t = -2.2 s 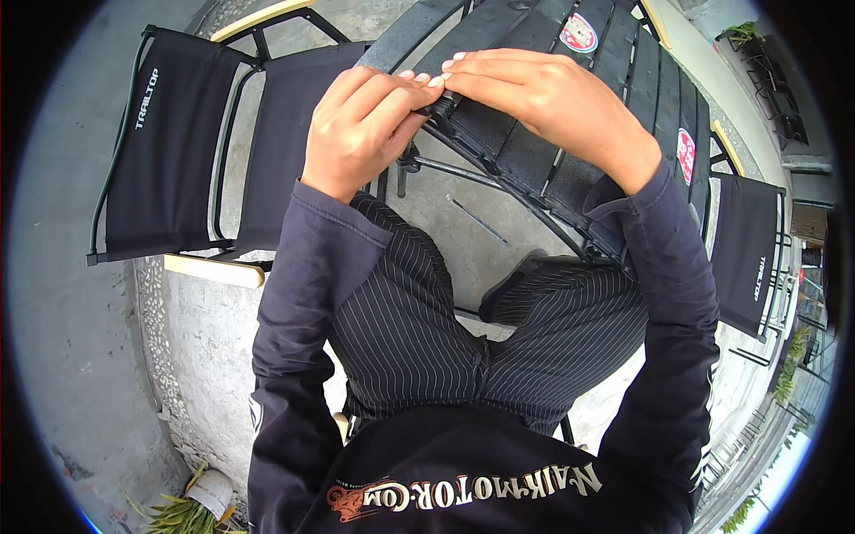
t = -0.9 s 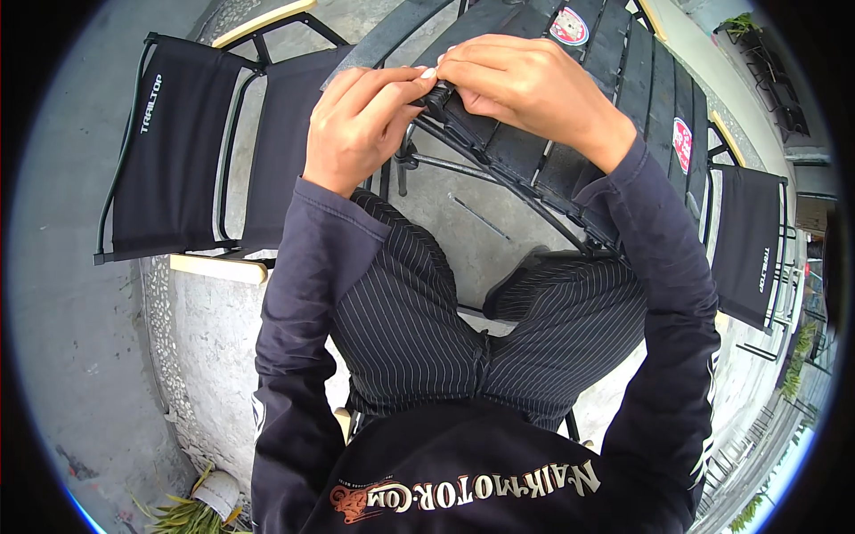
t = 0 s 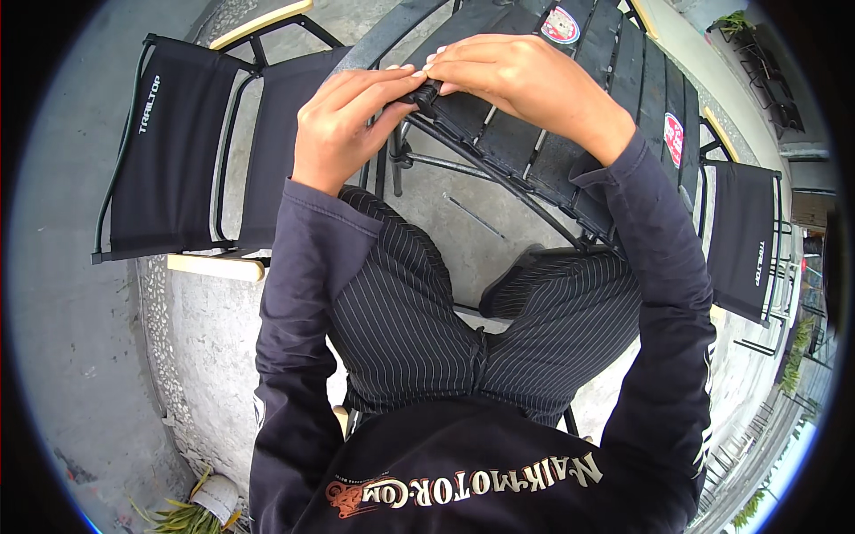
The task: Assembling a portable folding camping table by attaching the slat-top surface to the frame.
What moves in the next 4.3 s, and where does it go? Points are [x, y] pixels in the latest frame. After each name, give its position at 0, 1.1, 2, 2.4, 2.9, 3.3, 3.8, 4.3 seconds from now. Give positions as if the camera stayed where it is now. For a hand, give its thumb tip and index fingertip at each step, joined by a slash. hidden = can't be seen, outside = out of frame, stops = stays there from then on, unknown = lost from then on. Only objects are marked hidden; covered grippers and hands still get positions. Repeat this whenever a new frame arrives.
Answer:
black slat-top folding table: [574, 117] [577, 124] [563, 80] [564, 70] [564, 71] [568, 71] [572, 71] [568, 77]
loose black metal slat: [398, 20] [398, 20] [398, 20] outside outside outside stops
left hand: [407, 100]/[415, 76] [407, 105]/[418, 81] [367, 108]/[322, 75] [310, 74]/[319, 56] [305, 64]/[317, 29] [311, 69]/[308, 37] [318, 62]/[307, 27] [250, 105]/[256, 59]
right hand: [461, 90]/[436, 71] [461, 81]/[435, 61] [418, 41]/[424, 48] [377, 41]/[432, 50] [382, 37]/[424, 51] [378, 38]/[418, 51] stops

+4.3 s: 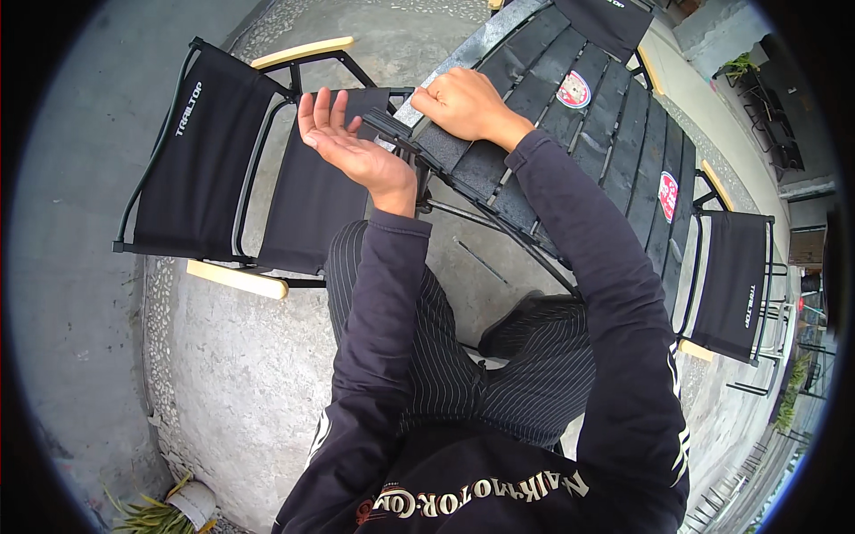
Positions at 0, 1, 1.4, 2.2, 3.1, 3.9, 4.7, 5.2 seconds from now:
black slat-top folding table: [577, 140] [581, 135] [584, 133] [589, 143] [578, 157] [576, 159] [593, 161] [594, 146]
left hand: [303, 137]/[309, 92] [478, 195]/[476, 197] [445, 180]/[470, 184] [408, 160]/[446, 150] [372, 183]/[387, 150] [367, 178]/[377, 145] [375, 171]/[390, 141] [392, 135]/[369, 128]
right hand: [416, 96]/[447, 109] [471, 106]/[495, 113] [491, 114]/[503, 118] [490, 108]/[501, 114] [574, 28]/[574, 36] [577, 27]/[575, 35] [598, 34]/[590, 32] [676, 238]/[679, 227]

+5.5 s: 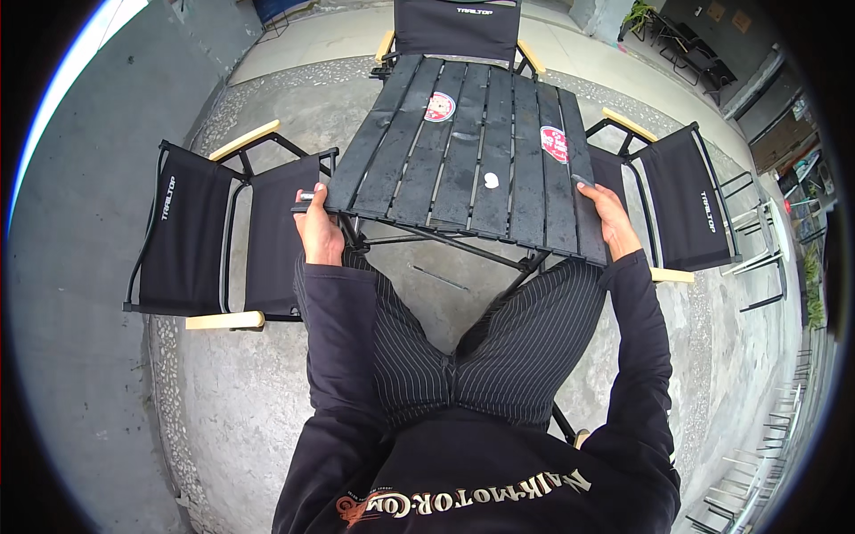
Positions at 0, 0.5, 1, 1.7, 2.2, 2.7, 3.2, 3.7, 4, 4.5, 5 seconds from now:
black slat-top folding table: [474, 133] [493, 150] [488, 155] [474, 172] [478, 170] [479, 168] [477, 167] [488, 168] stops
left hand: [326, 185]/[307, 185] [370, 199]/[320, 162] [491, 302]/[496, 299] [432, 294]/[453, 276] [432, 257]/[460, 231] [432, 257]/[460, 231] [417, 259]/[439, 236] [412, 265]/[434, 240] [406, 266]/[428, 239] [401, 266]/[425, 239] [407, 273]/[426, 248]
right hand: [583, 184]/[580, 186] [591, 195]/[587, 195] [526, 89]/[522, 86] [473, 59]/[479, 63] [470, 57]/[475, 66] [472, 60]/[477, 69] [475, 65]/[476, 67] [451, 66]/[454, 71] [461, 59]/[454, 61] [453, 59]/[453, 61] [444, 48]/[455, 65]

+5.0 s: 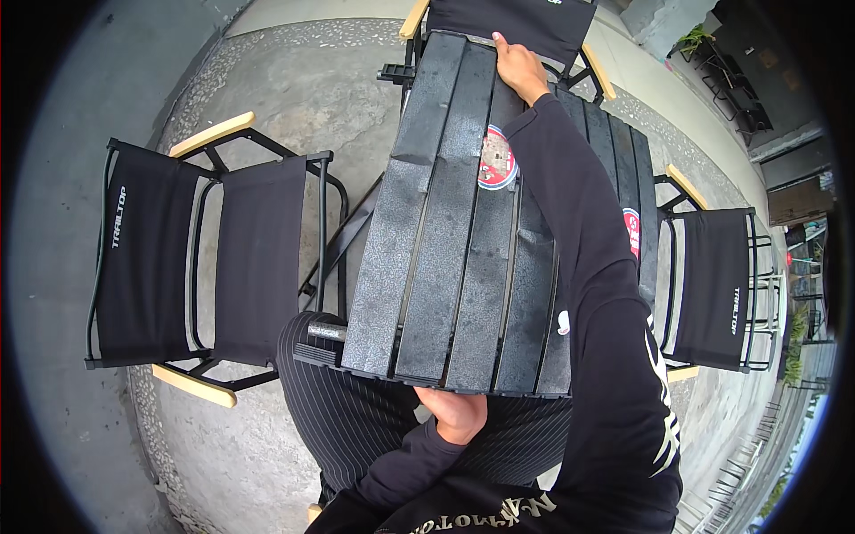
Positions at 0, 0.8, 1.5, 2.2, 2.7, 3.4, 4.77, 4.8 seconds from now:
black slat-top folding table: [528, 224] [523, 222] [527, 223] [515, 229] [519, 229] [537, 218] [527, 242] [528, 242]
loose black metal slat: [342, 238] [342, 238] [342, 238] [342, 238] [342, 238] [342, 238] [361, 227] [359, 223]
left hand: [406, 364]/[432, 324] [402, 361]/[426, 317] [401, 359]/[424, 313] [378, 332]/[410, 292] [366, 333]/[402, 291] [363, 387]/[382, 362] [358, 238]/[352, 220] [349, 237]/[343, 219]
right hand: [497, 35]/[504, 58] [483, 41]/[490, 42] [494, 45]/[492, 43] [468, 39]/[477, 49] [468, 38]/[479, 48] [439, 35]/[460, 38] [429, 21]/[421, 29] [424, 20]/[415, 27]

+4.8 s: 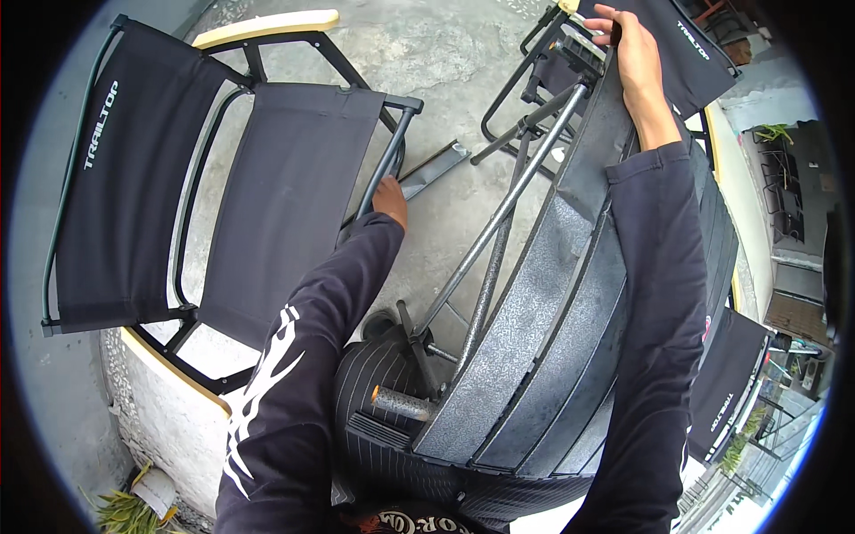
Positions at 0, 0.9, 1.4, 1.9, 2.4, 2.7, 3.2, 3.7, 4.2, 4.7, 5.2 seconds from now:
black slat-top folding table: [612, 304] [605, 299] [595, 277] [605, 276] [604, 280] [602, 285] [597, 282] [596, 280] [599, 287] [600, 280] [591, 272]
loose black metal slat: [409, 184] [429, 139] [438, 86] [490, 150] [485, 126] [456, 147] [465, 145] [478, 135] [472, 155] [479, 156] [450, 128]
left hand: [392, 196]/[391, 173] [437, 137]/[459, 130] [497, 17]/[491, 38] [529, 118]/[519, 125] [526, 95]/[521, 93] [500, 127]/[493, 101] [498, 136]/[492, 109] [516, 118]/[509, 93] [489, 145]/[484, 128] [486, 169]/[470, 131] [466, 153]/[444, 90]
right hand: [616, 13]/[593, 10] [605, 12]/[591, 20] [625, 17]/[604, 11] [624, 24]/[602, 6] [623, 20]/[602, 5] [617, 14]/[601, 14] [601, 13]/[588, 13] [605, 20]/[593, 8] [596, 21]/[589, 9] [613, 27]/[599, 7] [601, 21]/[587, 19]

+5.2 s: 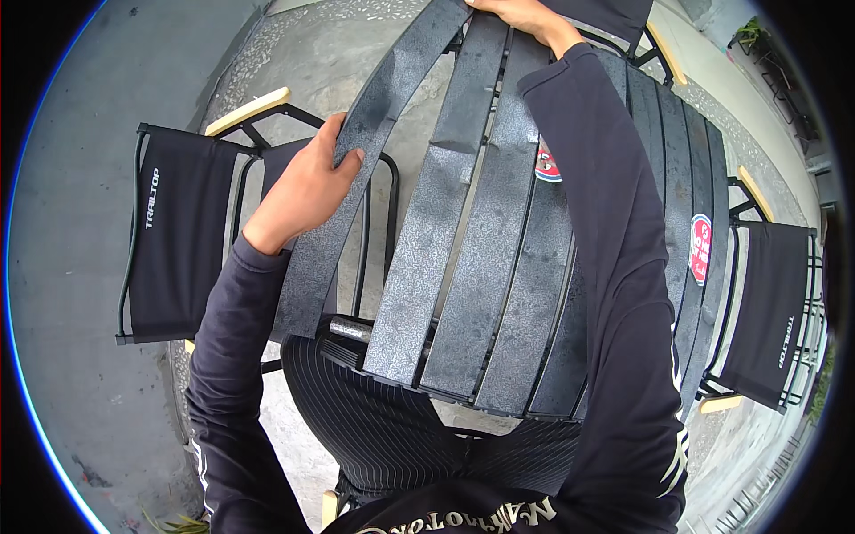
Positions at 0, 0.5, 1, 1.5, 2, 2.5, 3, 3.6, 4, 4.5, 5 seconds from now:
black slat-top folding table: [568, 220] [570, 224] [576, 223] [566, 222] [600, 236] [597, 207] [598, 196] [548, 224] [533, 167] [554, 210] [570, 213]
loose black metal slat: [358, 140] [347, 139] [335, 108] [318, 145] [355, 195] [378, 220] [412, 287] [466, 371] [530, 337] [457, 351] [244, 236]
left hand: [367, 152]/[350, 118] [351, 146]/[333, 111] [332, 117]/[304, 108] [336, 128]/[341, 133] [354, 187]/[382, 198] [380, 216]/[397, 215] [416, 290]/[433, 279] [468, 431]/[475, 400] [529, 392]/[539, 373] [465, 386]/[479, 345] [199, 237]/[220, 202]
right hand: [469, 0]/[465, 4] [474, 3]/[462, 8] [468, 4]/[464, 5] [467, 12]/[478, 3] [723, 314]/[737, 297] [701, 307]/[696, 310] [728, 236]/[720, 257] [700, 161]/[710, 181] [672, 95]/[679, 97] [699, 320]/[695, 299] [640, 347]/[635, 325]

